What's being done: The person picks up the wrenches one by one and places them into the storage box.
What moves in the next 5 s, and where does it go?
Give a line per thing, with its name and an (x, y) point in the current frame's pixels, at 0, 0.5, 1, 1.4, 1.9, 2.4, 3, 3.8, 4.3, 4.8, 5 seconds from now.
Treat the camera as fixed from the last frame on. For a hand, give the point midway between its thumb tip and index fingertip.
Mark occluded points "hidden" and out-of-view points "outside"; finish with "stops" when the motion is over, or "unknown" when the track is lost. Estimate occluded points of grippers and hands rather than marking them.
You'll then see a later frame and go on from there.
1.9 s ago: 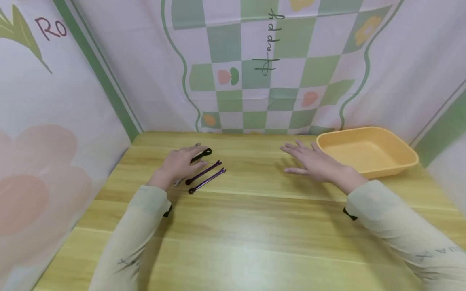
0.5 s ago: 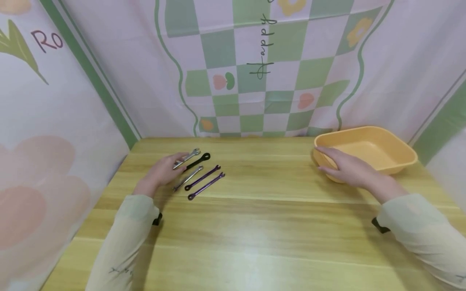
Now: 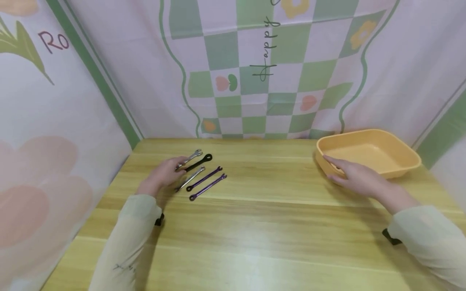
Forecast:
orange plastic storage box: (368, 154) (368, 155) (366, 155) (365, 156) (363, 157) (360, 158) (356, 160) (346, 162) (340, 164) (334, 165) (331, 165)
right hand: (335, 165) (339, 167) (338, 168) (337, 169) (335, 169) (332, 172) (326, 172) (316, 173) (308, 174) (302, 174) (298, 174)

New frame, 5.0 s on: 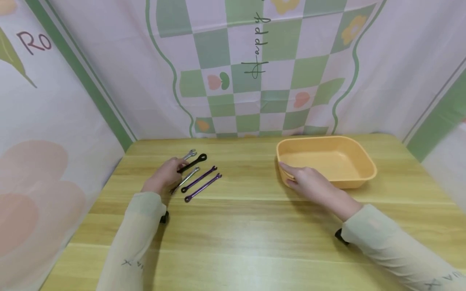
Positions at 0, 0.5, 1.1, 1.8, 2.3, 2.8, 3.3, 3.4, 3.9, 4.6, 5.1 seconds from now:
orange plastic storage box: (325, 162) (317, 163) (308, 166) (301, 169) (297, 169) (290, 171) (285, 172) stops
right hand: (293, 172) (283, 173) (275, 176) (267, 179) (263, 180) (255, 181) (251, 182) (251, 183) (249, 183) (268, 173) (294, 167)

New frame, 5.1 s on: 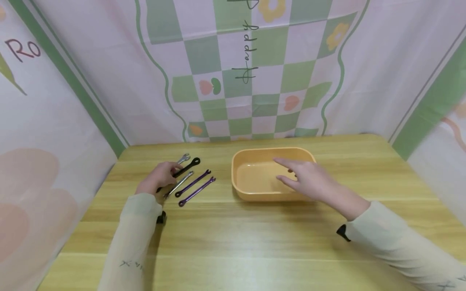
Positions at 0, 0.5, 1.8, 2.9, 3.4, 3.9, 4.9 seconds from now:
black wrench: (181, 171) (181, 171) (183, 171) (188, 169) (191, 166) (195, 164) (209, 161)
left hand: (188, 175) (189, 175) (190, 174) (195, 172) (198, 169) (202, 167) (215, 163)
right hand: (285, 169) (305, 171) unknown

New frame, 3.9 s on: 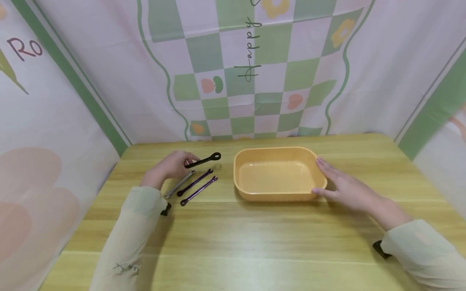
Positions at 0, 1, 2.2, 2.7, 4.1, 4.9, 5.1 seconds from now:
black wrench: (197, 163) (211, 160) (237, 161) (249, 162) (276, 171) (279, 178) (278, 180)
left hand: (204, 167) (217, 163) (241, 163) (254, 164) (281, 173) (286, 179) (285, 181)

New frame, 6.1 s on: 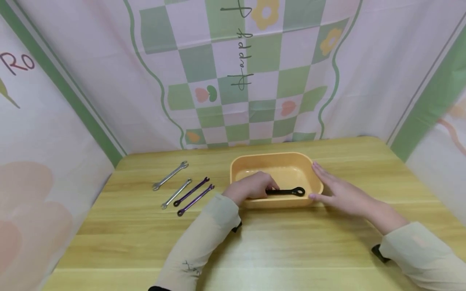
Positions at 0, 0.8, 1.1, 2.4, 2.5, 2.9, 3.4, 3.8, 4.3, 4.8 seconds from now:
left hand: (283, 193) (282, 193) (281, 192) (281, 175) (279, 174) (276, 171) (262, 164) (249, 160) (229, 160) (209, 163)

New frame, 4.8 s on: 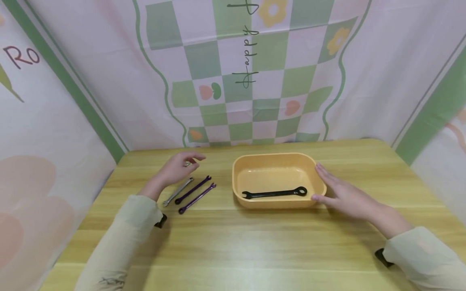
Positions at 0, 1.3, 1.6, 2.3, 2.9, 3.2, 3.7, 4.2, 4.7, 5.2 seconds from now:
left hand: (212, 161) (183, 166) (183, 169) (184, 171) (183, 173) stops

